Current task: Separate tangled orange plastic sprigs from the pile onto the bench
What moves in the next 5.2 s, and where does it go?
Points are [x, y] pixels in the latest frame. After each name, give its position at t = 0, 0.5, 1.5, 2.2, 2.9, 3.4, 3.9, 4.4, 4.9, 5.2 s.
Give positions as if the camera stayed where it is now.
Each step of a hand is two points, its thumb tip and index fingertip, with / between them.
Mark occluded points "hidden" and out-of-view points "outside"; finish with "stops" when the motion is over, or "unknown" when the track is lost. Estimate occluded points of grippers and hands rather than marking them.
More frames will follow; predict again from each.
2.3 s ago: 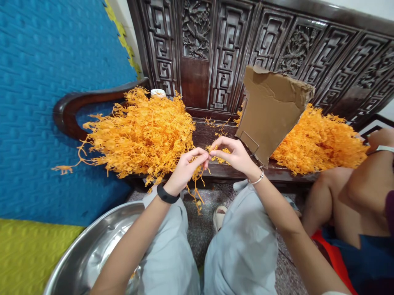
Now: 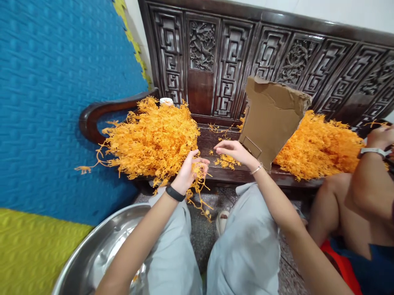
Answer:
orange plastic branching sprig: [198, 182] [204, 182] [200, 180] [201, 179] [207, 182] [196, 178] [198, 180] [205, 182] [208, 184] [210, 183]
small orange plastic floret: hidden hidden hidden hidden hidden [233, 131] [233, 153] hidden hidden hidden
left hand: [199, 150]/[209, 163] [205, 154]/[207, 159] [210, 157]/[206, 158] [206, 156]/[204, 159] [199, 156]/[197, 163] [177, 149]/[173, 160] [204, 157]/[202, 163] [212, 159]/[210, 167] [216, 165]/[215, 172] [213, 160]/[214, 170]
right hand: [217, 150]/[214, 150] [204, 170]/[204, 170] [210, 154]/[211, 154] [209, 153]/[212, 155] [207, 155]/[210, 156] [233, 130]/[234, 132] [234, 157]/[232, 154] [229, 149]/[228, 148] [215, 165]/[215, 165] [217, 160]/[218, 163]

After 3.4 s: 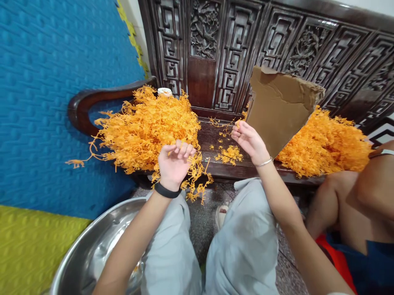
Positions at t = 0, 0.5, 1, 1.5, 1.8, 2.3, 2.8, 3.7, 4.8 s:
orange plastic branching sprig: [197, 175] [199, 177] [207, 179] [210, 181] [212, 180] [205, 185] [203, 186] [206, 179] [211, 167]
small orange plastic floret: [238, 125] [234, 149] hidden hidden hidden hidden hidden hidden hidden
small orange plastic floret: hidden hidden hidden hidden hidden hidden [214, 157] [237, 148] hidden
left hand: [177, 143]/[172, 155] [206, 153]/[204, 158] [214, 155]/[212, 164] [218, 161]/[218, 168] [216, 156]/[217, 167] [215, 153]/[205, 168] [211, 156]/[199, 169] [199, 150]/[201, 153] [203, 146]/[197, 138]
right hand: [238, 124]/[238, 126] [235, 152]/[234, 150] [231, 144]/[229, 144] [218, 162]/[218, 162] [220, 156]/[221, 159] [217, 152]/[225, 159] [213, 154]/[219, 160] [232, 143]/[233, 146] [211, 150]/[213, 151]

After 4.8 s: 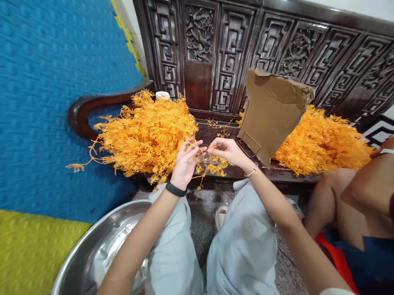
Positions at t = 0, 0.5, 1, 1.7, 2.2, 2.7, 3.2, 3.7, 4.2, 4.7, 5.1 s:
small orange plastic floret: hidden hidden hidden hidden [230, 128] [233, 148] hidden hidden hidden hidden hidden
left hand: [199, 148]/[194, 140] [206, 151]/[205, 152] [206, 153]/[201, 164] [198, 150]/[188, 164] [187, 146]/[180, 162] [191, 144]/[187, 159] [190, 146]/[182, 164] [194, 148]/[185, 164] [195, 148]/[196, 148] [201, 152]/[202, 151] [207, 155]/[200, 166]
right hand: [208, 151]/[209, 152] [208, 153]/[208, 151] [207, 154]/[207, 153] [205, 154]/[209, 155] [232, 127]/[230, 128] [231, 144]/[231, 146] [225, 140]/[224, 141] [209, 166]/[207, 162] [209, 157]/[211, 156] [210, 151]/[212, 150] [207, 157]/[206, 154]

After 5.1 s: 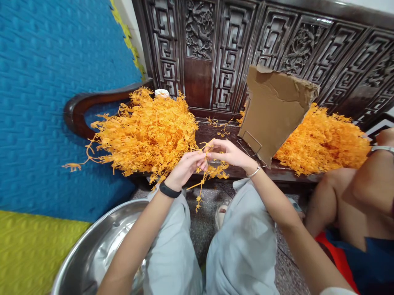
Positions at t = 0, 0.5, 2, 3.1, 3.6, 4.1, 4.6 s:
orange plastic branching sprig: [208, 170] [206, 171] [204, 182] [199, 176] [201, 176] [209, 164] [213, 162]
left hand: [207, 155]/[200, 166] [201, 151]/[193, 167] [170, 141]/[177, 168] [181, 141]/[181, 158] [187, 143]/[185, 159] [185, 142]/[185, 151] [205, 148]/[207, 144]
right hand: [207, 157]/[206, 154] [206, 159]/[208, 158] [217, 148]/[218, 148] [226, 135]/[222, 136] [203, 164]/[200, 163] [206, 151]/[207, 152] [207, 148]/[208, 148]

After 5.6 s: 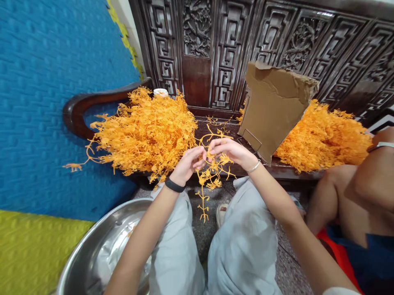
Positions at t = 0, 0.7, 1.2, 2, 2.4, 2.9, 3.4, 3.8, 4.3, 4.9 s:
orange plastic branching sprig: [210, 170] [207, 169] [210, 162] [207, 170] [210, 168] [206, 166] [208, 160] [212, 163] [204, 174] [203, 174]
small orange plastic floret: hidden hidden hidden hidden hidden [217, 135] [233, 129] [235, 145] hidden hidden
left hand: [206, 147]/[205, 160] [210, 154]/[205, 150] [212, 160]/[211, 158] [215, 157]/[218, 160] [209, 155]/[207, 161] [192, 155]/[188, 163] [200, 146]/[203, 149] [207, 152]/[207, 149] [211, 160]/[211, 161] [209, 159]/[207, 162]
right hand: [211, 154]/[210, 153] [211, 148]/[211, 146] [209, 149]/[211, 148] [211, 153]/[215, 154] [209, 146]/[215, 151] [216, 133]/[219, 140] [233, 129]/[231, 129] [235, 139]/[234, 143] [224, 137]/[220, 142] [208, 160]/[210, 156]

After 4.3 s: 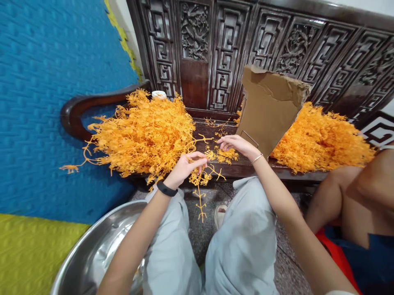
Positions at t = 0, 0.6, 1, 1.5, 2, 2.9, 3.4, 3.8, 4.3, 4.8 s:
orange plastic branching sprig: [201, 175] [200, 175] [202, 173] [202, 172] [199, 176] [178, 184] [209, 182] [209, 174] [206, 169] [202, 170]
small orange plastic floret: hidden hidden hidden hidden hidden [203, 146] [225, 127] [233, 146] hidden hidden
left hand: [208, 161]/[208, 162] [206, 160]/[204, 163] [207, 155]/[206, 155] [206, 155]/[206, 154] [208, 157]/[209, 158] [196, 163]/[195, 162] [215, 162]/[221, 154] [213, 154]/[213, 155] [202, 148]/[203, 150] [200, 150]/[201, 152]
right hand: [221, 138]/[218, 144] [205, 161]/[207, 158] [206, 153]/[209, 150] [205, 159]/[204, 153] [204, 153]/[209, 154] [200, 144]/[205, 149] [226, 124]/[227, 124] [231, 139]/[230, 140] unknown

